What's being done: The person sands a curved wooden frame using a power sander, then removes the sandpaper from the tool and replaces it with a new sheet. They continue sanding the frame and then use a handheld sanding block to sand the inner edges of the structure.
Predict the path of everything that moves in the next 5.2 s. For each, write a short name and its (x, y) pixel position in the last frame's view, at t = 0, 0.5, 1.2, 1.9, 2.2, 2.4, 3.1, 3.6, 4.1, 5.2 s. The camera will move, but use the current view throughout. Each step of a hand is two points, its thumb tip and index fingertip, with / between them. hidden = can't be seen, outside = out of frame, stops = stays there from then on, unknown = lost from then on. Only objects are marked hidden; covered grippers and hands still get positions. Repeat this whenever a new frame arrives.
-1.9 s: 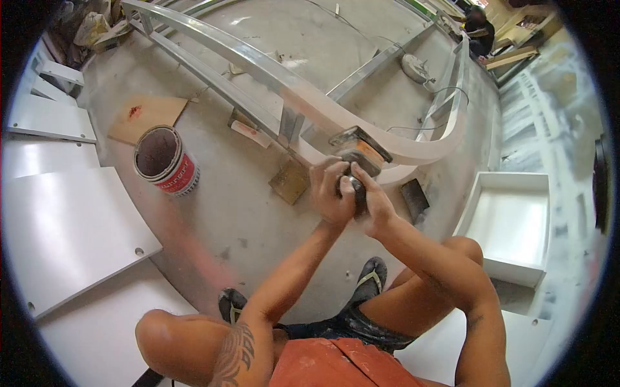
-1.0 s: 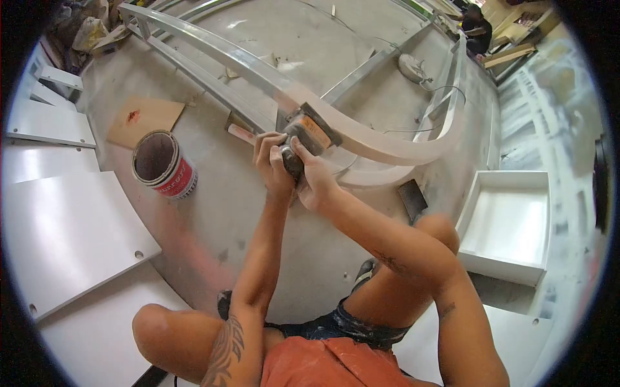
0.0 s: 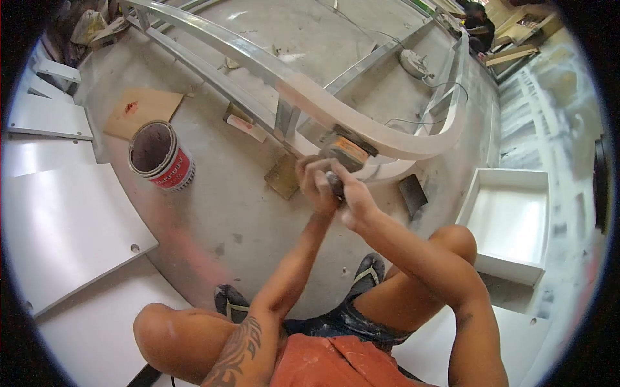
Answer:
orange and grey power sander: (345, 160) (304, 131) (364, 166) (304, 133) (326, 150) (342, 160) (298, 124) (345, 151) (333, 142) (366, 164)
left hand: (323, 169)/(328, 160) (272, 137)/(283, 132) (342, 180)/(348, 172) (271, 135)/(283, 134) (303, 159)/(293, 158) (324, 170)/(308, 168) (267, 127)/(274, 129) (319, 160)/(324, 158) (299, 148)/(309, 147) (348, 179)/(348, 173)
right hand: (336, 159)/(327, 165) (293, 129)/(283, 138) (361, 168)/(351, 174) (295, 127)/(282, 139) (320, 150)/(306, 160) (336, 161)/(324, 170) (286, 119)/(274, 132) (341, 152)/(322, 160) (328, 141)/(309, 147) (365, 167)/(347, 172)

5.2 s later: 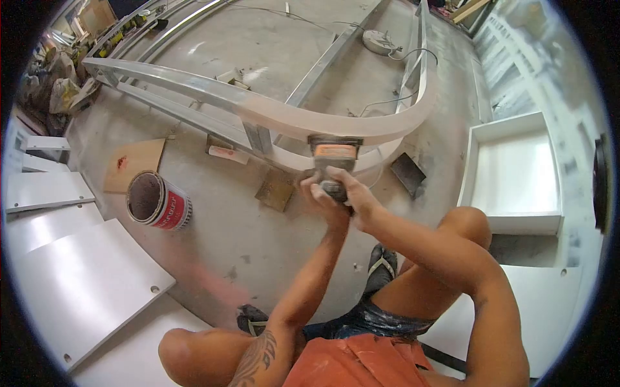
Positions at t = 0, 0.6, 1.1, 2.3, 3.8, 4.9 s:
orange and grey power sander: (335, 162) (318, 161) (284, 148) (320, 157) (326, 156) (390, 152)
left hand: (320, 181)/(321, 174) (292, 181)/(300, 173) (272, 155)/(261, 160) (288, 177)/(298, 170) (297, 175)/(308, 170) (385, 168)/(384, 160)
right hand: (333, 165)/(321, 174) (311, 163)/(303, 174) (277, 147)/(267, 163) (310, 156)/(306, 170) (317, 157)/(311, 167) (391, 150)/(383, 160)

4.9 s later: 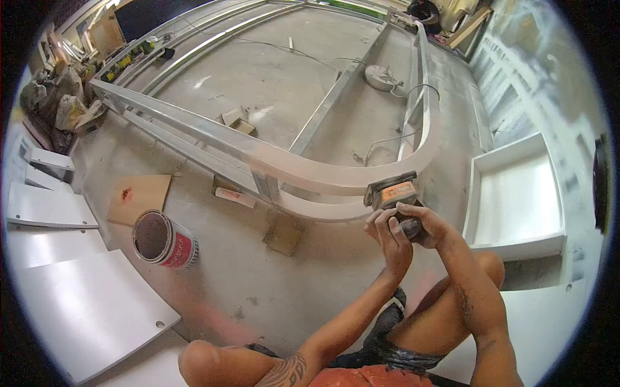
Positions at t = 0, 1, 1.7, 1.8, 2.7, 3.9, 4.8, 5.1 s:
orange and grey power sander: (398, 201) (326, 197) (395, 205) (387, 207) (272, 194) (382, 209) (411, 198) (392, 206)
left hand: (393, 218)/(392, 210) (296, 208)/(301, 201) (384, 220)/(377, 210) (371, 222)/(366, 212) (242, 198)/(244, 201) (396, 240)/(373, 222) (425, 236)/(413, 213) (411, 238)/(388, 219)
right hand: (399, 199)/(390, 208) (316, 192)/(301, 210) (391, 209)/(386, 212) (379, 214)/(376, 217) (255, 187)/(251, 203) (381, 210)/(374, 217) (416, 198)/(406, 202) (392, 207)/(382, 213)

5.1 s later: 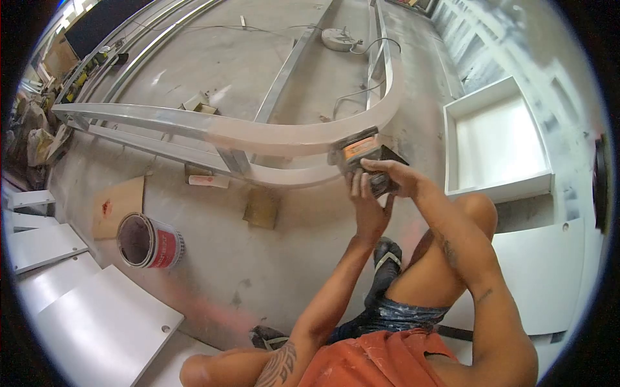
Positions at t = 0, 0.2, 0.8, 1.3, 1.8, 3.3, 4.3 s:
orange and grey power sander: (364, 158) (326, 168) (256, 168) (342, 167) (369, 152) (280, 175) (245, 171)
left hand: (390, 188)/(362, 171) (360, 195)/(316, 184) (275, 190)/(232, 180) (368, 193)/(331, 188) (394, 185)/(373, 165) (307, 189)/(260, 189) (245, 187)/(222, 185)
right hand: (364, 158)/(355, 166) (321, 169)/(316, 178) (245, 166)/(243, 177) (336, 169)/(333, 176) (375, 148)/(364, 158) (274, 173)/(273, 183) (321, 129)/(318, 134)

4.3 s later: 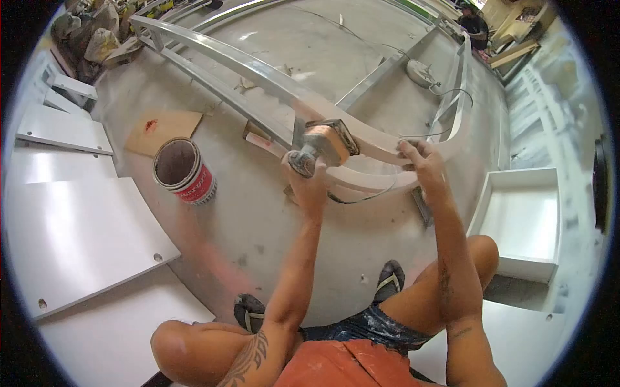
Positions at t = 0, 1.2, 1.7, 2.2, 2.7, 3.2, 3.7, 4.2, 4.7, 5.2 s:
orange and grey power sander: (323, 146) (297, 184) (291, 159) (305, 143) (360, 184) (320, 144) (320, 141) (308, 141) (330, 153) (311, 136)
left hand: (317, 158)/(295, 149) (262, 179)/(281, 164) (260, 167)/(269, 145) (285, 153)/(280, 134) (351, 191)/(343, 171) (313, 154)/(299, 137) (319, 160)/(299, 142) (305, 153)/(287, 138) (330, 168)/(309, 155) (307, 149)/(288, 137)

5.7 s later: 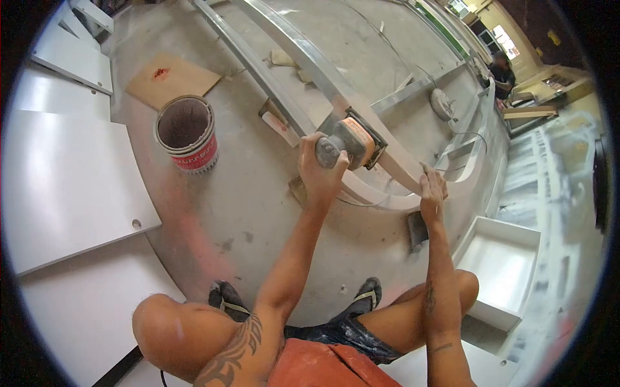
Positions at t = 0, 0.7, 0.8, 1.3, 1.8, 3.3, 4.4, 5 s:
orange and grey power sander: (349, 142) (352, 129) (349, 121) (366, 162) (349, 122) (382, 166) (353, 127) (388, 205)
left hand: (339, 152)/(325, 136) (344, 141)/(328, 123) (342, 133)/(326, 114) (358, 177)/(343, 158) (341, 134)/(326, 115) (378, 188)/(364, 165) (344, 135)/(330, 118) (379, 213)/(368, 196)
right hand: (424, 175)/(423, 162) (424, 175)/(423, 162) (424, 175)/(422, 163) (423, 176)/(423, 163) (424, 175)/(424, 162) (441, 173)/(431, 160) (446, 173)/(430, 163) (459, 172)/(438, 167)

